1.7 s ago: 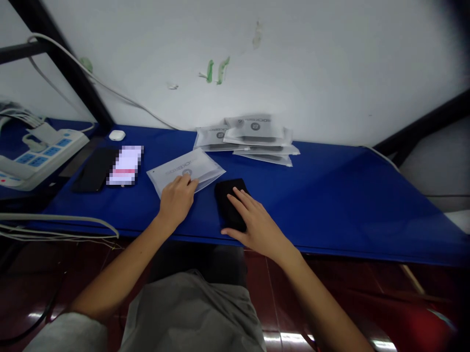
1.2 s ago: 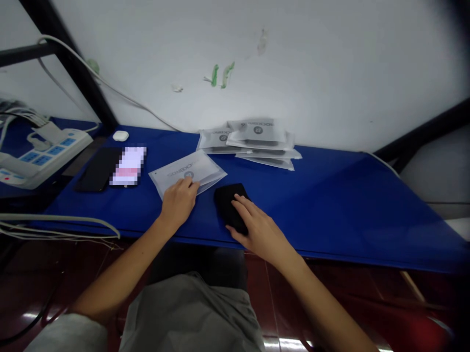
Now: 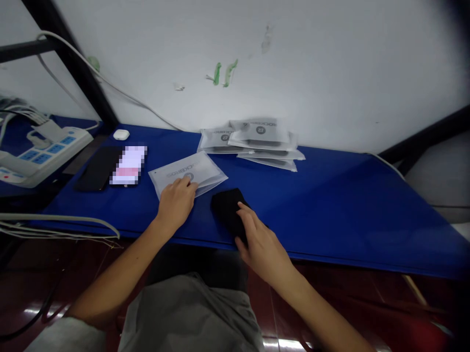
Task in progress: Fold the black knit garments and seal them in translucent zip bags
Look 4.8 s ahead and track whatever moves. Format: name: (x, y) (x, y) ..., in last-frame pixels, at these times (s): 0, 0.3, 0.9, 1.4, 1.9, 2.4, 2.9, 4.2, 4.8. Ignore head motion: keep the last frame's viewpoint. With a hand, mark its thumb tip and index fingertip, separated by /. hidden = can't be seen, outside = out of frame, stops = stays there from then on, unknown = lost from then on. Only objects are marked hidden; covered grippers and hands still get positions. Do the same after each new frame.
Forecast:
folded black knit garment: (230, 211) (226, 213) (223, 210) (218, 209) (217, 211) (208, 202) (199, 198) hidden hidden
left hand: (194, 188)/(195, 189) (195, 187)/(196, 189) (198, 188)/(199, 188) (197, 186)/(201, 187) (201, 186)/(203, 188) (195, 193)/(201, 188) (183, 198)/(193, 194) (178, 204)/(194, 199) (178, 201)/(192, 196)
right hand: (243, 235)/(230, 210) (236, 236)/(222, 213) (247, 230)/(219, 209) (230, 224)/(213, 220) (222, 221)/(209, 218) (214, 205)/(203, 199) (207, 199)/(198, 187) (192, 174)/(180, 167) (189, 179)/(180, 176)

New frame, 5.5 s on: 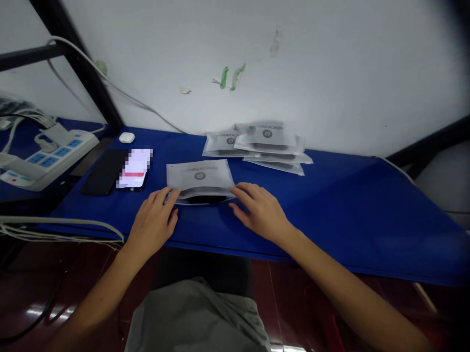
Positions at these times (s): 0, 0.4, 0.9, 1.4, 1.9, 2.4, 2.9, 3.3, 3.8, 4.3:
folded black knit garment: (203, 199) (205, 199) (222, 178) (225, 172) (229, 175) (218, 181) (221, 183) (231, 185) (232, 189) (226, 191)
translucent zip bag with logo: (201, 181) (201, 181) (219, 184) (221, 183) (224, 183) (208, 189) (209, 192) (218, 188) (219, 190) (224, 189)
left hand: (175, 206)/(182, 191) (175, 199)/(184, 191) (178, 178)/(185, 172) (181, 170)/(177, 162) (182, 171)/(183, 170) (187, 175)/(195, 178) (193, 180)/(199, 184) (195, 179)/(200, 177) (201, 178)/(206, 182) (193, 177)/(198, 180)
right hand: (234, 204)/(227, 190) (235, 197)/(230, 195) (261, 179)/(262, 186) (264, 171)/(261, 176) (269, 170)/(263, 166) (201, 176)/(197, 177) (209, 178)/(207, 186) (226, 177)/(225, 186) (225, 181)/(223, 189) (239, 180)/(235, 186)

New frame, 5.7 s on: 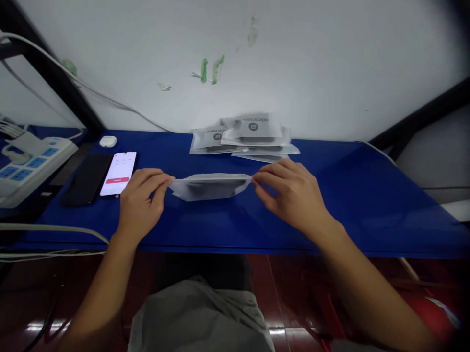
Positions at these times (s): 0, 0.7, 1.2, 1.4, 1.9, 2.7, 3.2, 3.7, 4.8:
translucent zip bag with logo: (211, 187) (210, 186) (211, 184) (211, 185) (210, 186) (209, 182) (208, 182) (205, 176) (177, 159)
left hand: (167, 179)/(175, 179) (194, 203)/(190, 181) (191, 201)/(186, 184) (189, 200)/(186, 184) (190, 199)/(187, 184) (183, 189)/(181, 183) (179, 187)/(179, 191) (175, 181)/(178, 184) (160, 174)/(160, 178)
right hand: (255, 179)/(252, 181) (233, 202)/(231, 182) (238, 198)/(238, 183) (240, 196)/(239, 187) (236, 202)/(236, 186) (242, 195)/(241, 194) (241, 194)/(241, 199) (241, 189)/(239, 193) (215, 154)/(211, 158)

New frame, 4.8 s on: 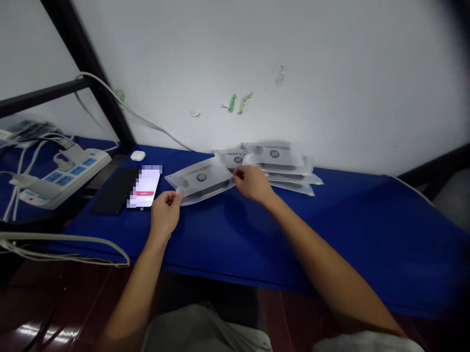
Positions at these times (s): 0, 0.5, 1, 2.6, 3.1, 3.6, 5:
translucent zip bag with logo: (201, 180) (192, 177) (196, 169) (199, 164) stops
left hand: (184, 192)/(181, 196) (196, 197)/(190, 189) (207, 195)/(199, 180) unknown
right hand: (237, 177)/(232, 180) (221, 168)/(218, 161) (236, 204)/(230, 200) (251, 217)/(246, 212) (252, 218)/(246, 212) (257, 216)/(250, 211) (304, 167)/(300, 173)

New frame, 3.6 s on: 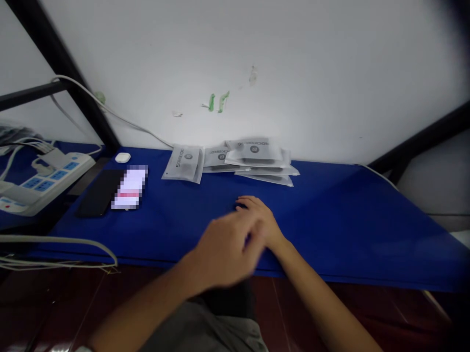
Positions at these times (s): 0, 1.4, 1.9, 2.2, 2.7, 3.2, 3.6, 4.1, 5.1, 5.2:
translucent zip bag with logo: (254, 151) (256, 152) (257, 151) (252, 159) (215, 199) (208, 204) (209, 204) (205, 204) (201, 198) (200, 198)
left hand: (233, 226)/(236, 217) (230, 157)/(230, 160) (231, 152)/(232, 154) (223, 159)/(226, 161) (187, 196)/(188, 199) (178, 206)/(177, 202) (176, 208)/(175, 200) (208, 225)/(213, 218) (212, 215)/(216, 216) (220, 218)/(224, 218)
right hand: (239, 208)/(234, 204) (282, 160)/(280, 166) (283, 159)/(282, 165) (280, 169)/(279, 175) (244, 206)/(244, 213) (240, 212)/(237, 211) (241, 214)/(237, 214) (244, 218)/(233, 214) (239, 216)/(234, 218) (239, 217)/(233, 219)

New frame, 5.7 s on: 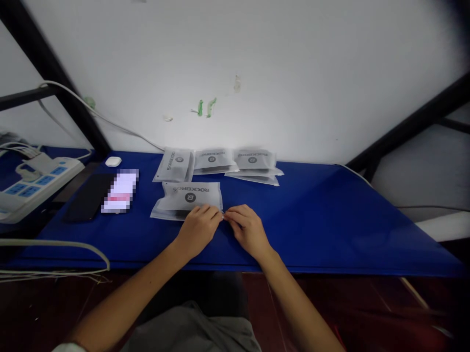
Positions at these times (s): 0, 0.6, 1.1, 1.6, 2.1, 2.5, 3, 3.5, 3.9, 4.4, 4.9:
translucent zip bag with logo: (189, 199) (190, 200) (191, 200) (194, 199) (197, 199) (199, 200) (203, 205) (204, 206) (206, 205) (201, 197) (204, 179)
left hand: (220, 217)/(219, 220) (216, 216)/(215, 219) (216, 219)/(214, 221) (197, 218)/(200, 218) (186, 219)/(190, 217) (176, 218)/(180, 217) (179, 230)/(182, 224) (173, 195)/(174, 197) (173, 191)/(177, 194) (169, 180)/(173, 181) (161, 156)/(165, 160)
right hand: (230, 216)/(221, 218) (226, 216)/(221, 216) (227, 216)/(222, 221) (233, 214)/(227, 218) (238, 212)/(231, 215) (242, 212)/(232, 214) (241, 210)/(236, 209) (238, 206)/(233, 203) (223, 181)/(222, 183) (233, 174)/(234, 177) (248, 156)/(248, 157)

